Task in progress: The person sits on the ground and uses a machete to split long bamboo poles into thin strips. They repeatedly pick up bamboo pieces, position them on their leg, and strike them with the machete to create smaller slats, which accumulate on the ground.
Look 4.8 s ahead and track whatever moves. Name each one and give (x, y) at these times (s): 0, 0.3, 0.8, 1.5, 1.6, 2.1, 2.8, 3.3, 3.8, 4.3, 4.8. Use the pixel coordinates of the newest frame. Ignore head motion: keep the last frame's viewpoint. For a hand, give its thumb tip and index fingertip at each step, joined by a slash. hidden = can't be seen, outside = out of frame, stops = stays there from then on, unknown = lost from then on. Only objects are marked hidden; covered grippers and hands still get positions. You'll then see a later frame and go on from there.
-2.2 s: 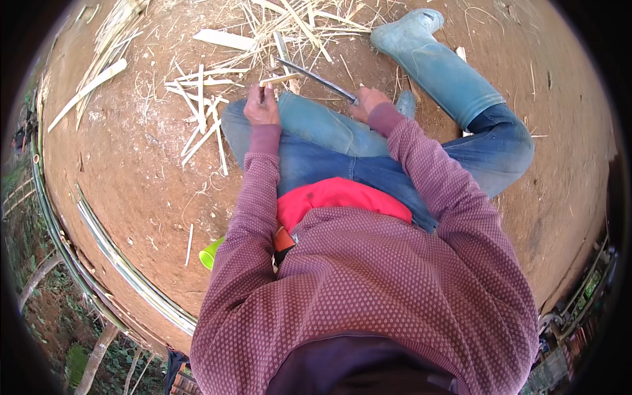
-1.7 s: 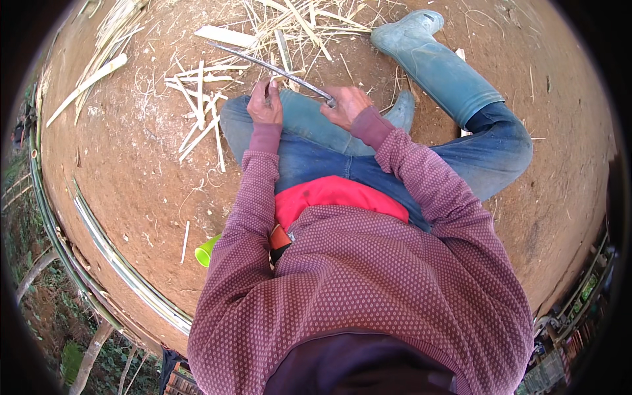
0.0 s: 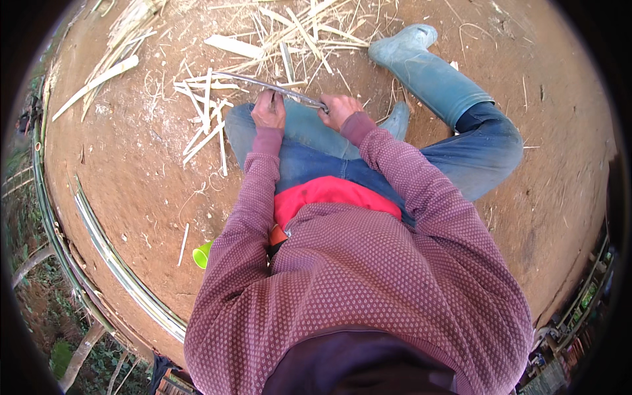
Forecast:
machete with orange handle: (291, 94) (298, 83) (303, 94) (303, 99) (317, 98) (335, 100) (331, 96) (342, 98) (342, 97) (345, 96) (315, 100)
narrow short bamboo strip: (281, 88) (231, 69) (255, 78) (286, 89) (286, 89) (280, 93) (275, 93) (281, 94) (283, 91) stops
left hand: (277, 92)/(275, 90) (220, 44)/(214, 39) (244, 76)/(240, 68) (270, 97)/(267, 97) (268, 97)/(266, 97) (270, 97)/(266, 97) (263, 96)/(261, 97) (269, 97)/(266, 98) (269, 96)/(265, 98) (258, 101)/(256, 101) (269, 101)/(268, 96)
right hand: (321, 111)/(323, 104) (323, 107)/(328, 102) (331, 115)/(334, 111) (335, 118)/(342, 115) (343, 114)/(349, 112) (355, 116)/(357, 115) (358, 109)/(359, 107) (369, 113)/(372, 110) (369, 116)/(372, 112) (371, 113)/(374, 109) (344, 120)/(348, 115)

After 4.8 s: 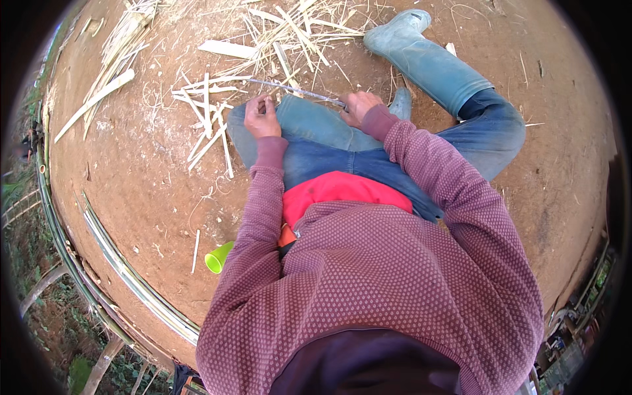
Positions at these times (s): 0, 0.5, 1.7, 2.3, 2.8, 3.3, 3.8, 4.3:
machete with orange handle: (314, 95) (326, 92) (315, 96) (325, 90) (325, 91) (337, 84) stops
narrow short bamboo strip: (278, 87) (281, 85) (276, 84) (275, 85) (274, 88) (277, 87) (275, 84) (277, 60)
left hand: (268, 101)/(265, 96) (266, 98)/(265, 95) (258, 98)/(255, 99) (255, 101)/(254, 102) (253, 101)/(252, 102) (256, 100)/(255, 101) (261, 86)/(259, 86) (292, 70)/(290, 71)
right hand: (345, 112)/(349, 106) (353, 106)/(357, 105) (349, 107)/(350, 104) (356, 101)/(355, 101) (356, 99)/(353, 99) (366, 96)/(364, 95) (360, 102)/(360, 94) (359, 103)/(363, 95)

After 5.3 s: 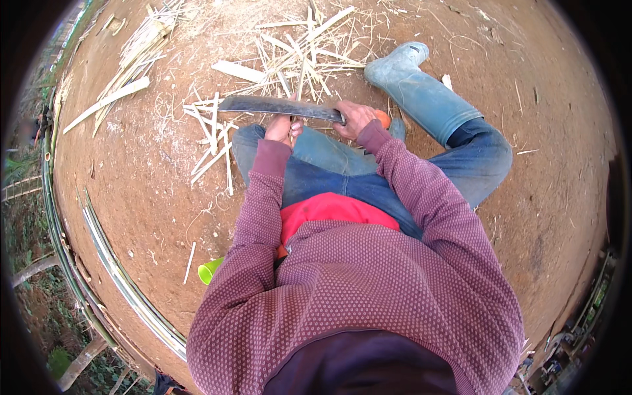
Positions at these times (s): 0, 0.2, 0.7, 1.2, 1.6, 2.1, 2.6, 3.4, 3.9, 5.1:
machete with orange handle: (301, 110) (301, 111) (301, 115) (306, 93) (293, 118) (294, 118) (319, 68) (303, 86) (301, 88) (294, 119)
narrow short bamboo strip: (298, 97) (298, 98) (296, 102) (294, 120) (293, 104) (293, 104) (282, 102) (287, 109) (300, 123) (296, 107)
left hand: (293, 102)/(299, 97) (293, 102)/(299, 95) (290, 115)/(294, 110) (290, 128)/(294, 120) (292, 124)/(294, 123) (290, 125)/(294, 122) (282, 119)/(285, 109) (263, 99)/(250, 85) (290, 137)/(294, 144) (293, 129)/(297, 137)
right hand: (335, 124)/(340, 113) (336, 125)/(338, 114) (334, 123)/(337, 114) (340, 110)/(343, 104) (327, 130)/(329, 117) (329, 123)/(330, 113) (328, 106)/(330, 107) (328, 117)/(329, 112) (337, 109)/(338, 87) (329, 127)/(326, 114)

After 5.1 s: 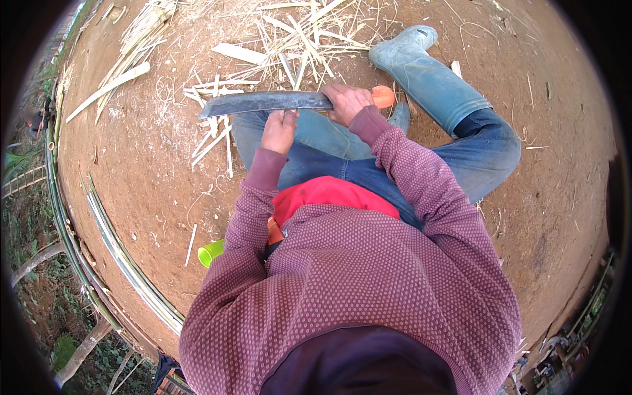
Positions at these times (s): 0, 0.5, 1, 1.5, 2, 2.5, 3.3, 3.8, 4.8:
machete with orange handle: (293, 101) (328, 46) (292, 106) (308, 71) (330, 47) (330, 63) (329, 78) (317, 56) (289, 96)
narrow short bamboo strip: (295, 89) (299, 117) (291, 90) (289, 110) (209, 133) (163, 135) (182, 124) stops
wider flat bamboo strip: (226, 83) (226, 83) (226, 83) (226, 83) (226, 83) (226, 83) (211, 105) (193, 97) (283, 75)
left hand: (292, 111)/(296, 119) (293, 144)/(297, 155) (287, 118)/(291, 126) (290, 134)/(294, 141) (223, 147)/(227, 145) (179, 141)/(173, 142) (229, 128)/(226, 132) (226, 110)/(231, 107) (289, 110)/(290, 109)
right hand: (330, 109)/(327, 96) (355, 76)/(358, 72) (327, 112)/(326, 101) (345, 87)/(347, 78) (361, 77)/(365, 69) (361, 87)/(365, 80) (358, 100)/(360, 93) (353, 93)/(355, 87) (326, 109)/(328, 95)

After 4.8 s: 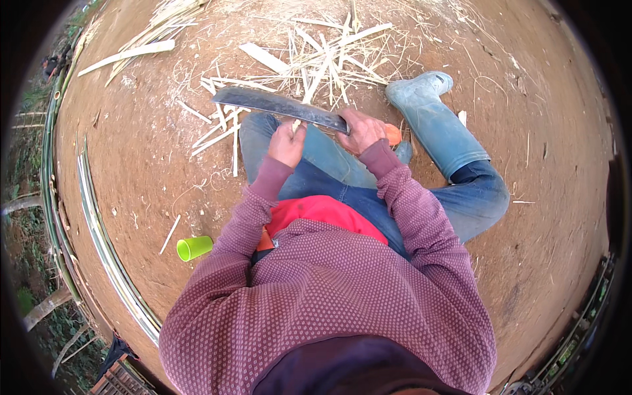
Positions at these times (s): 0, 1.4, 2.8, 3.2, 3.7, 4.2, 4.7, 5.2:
machete with orange handle: (306, 112) (329, 91) (296, 122) (338, 79) (289, 126) (331, 82) (292, 121) (370, 77)
wider flat bamboo strip: (311, 91) (299, 122) (298, 100) (290, 119) (297, 102) (290, 118) (298, 104) (297, 121)
left hand: (303, 125)/(304, 125) (294, 147)/(293, 150) (290, 136)/(297, 139) (275, 148)/(289, 148) (292, 137)/(291, 140) (282, 153)/(287, 142) (285, 139)/(290, 129) (278, 163)/(290, 149)
right hand: (338, 132)/(343, 119) (356, 116)/(361, 110) (336, 127)/(338, 119) (363, 108)/(365, 104) (329, 139)/(335, 130) (361, 108)/(364, 104) (333, 132)/(335, 123) (377, 102)/(379, 97)

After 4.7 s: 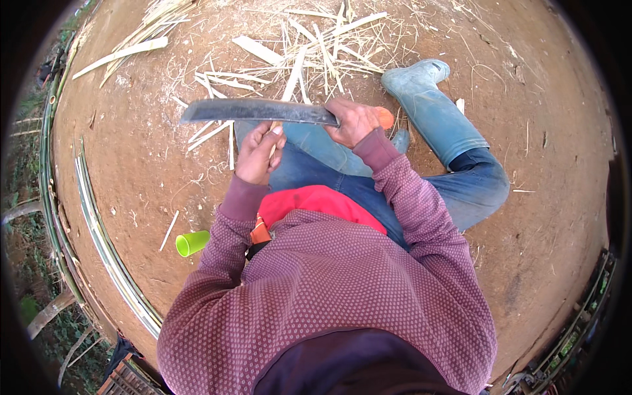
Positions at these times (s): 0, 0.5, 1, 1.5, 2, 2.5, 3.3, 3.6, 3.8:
machete with orange handle: (286, 112) (364, 65) (326, 62) (325, 61) (340, 66) (313, 104) (316, 104) (322, 104) (324, 107)
wider flat bamboo strip: (289, 93) (289, 109) (286, 71) (288, 72) (285, 83) (287, 90) (284, 94) stops
left hand: (278, 129)/(284, 119) (272, 153)/(284, 139) (288, 87)/(293, 77) (253, 70)/(264, 63) (241, 69)/(242, 62) (272, 94)/(271, 84) stops
right hand: (328, 121)/(329, 112) (372, 90)/(374, 85) (311, 117)/(314, 113) (327, 113)/(326, 105) (351, 102)/(356, 101) (328, 125)/(335, 128) (335, 124)/(340, 125) (341, 123)/(348, 122) (342, 126)/(349, 123)

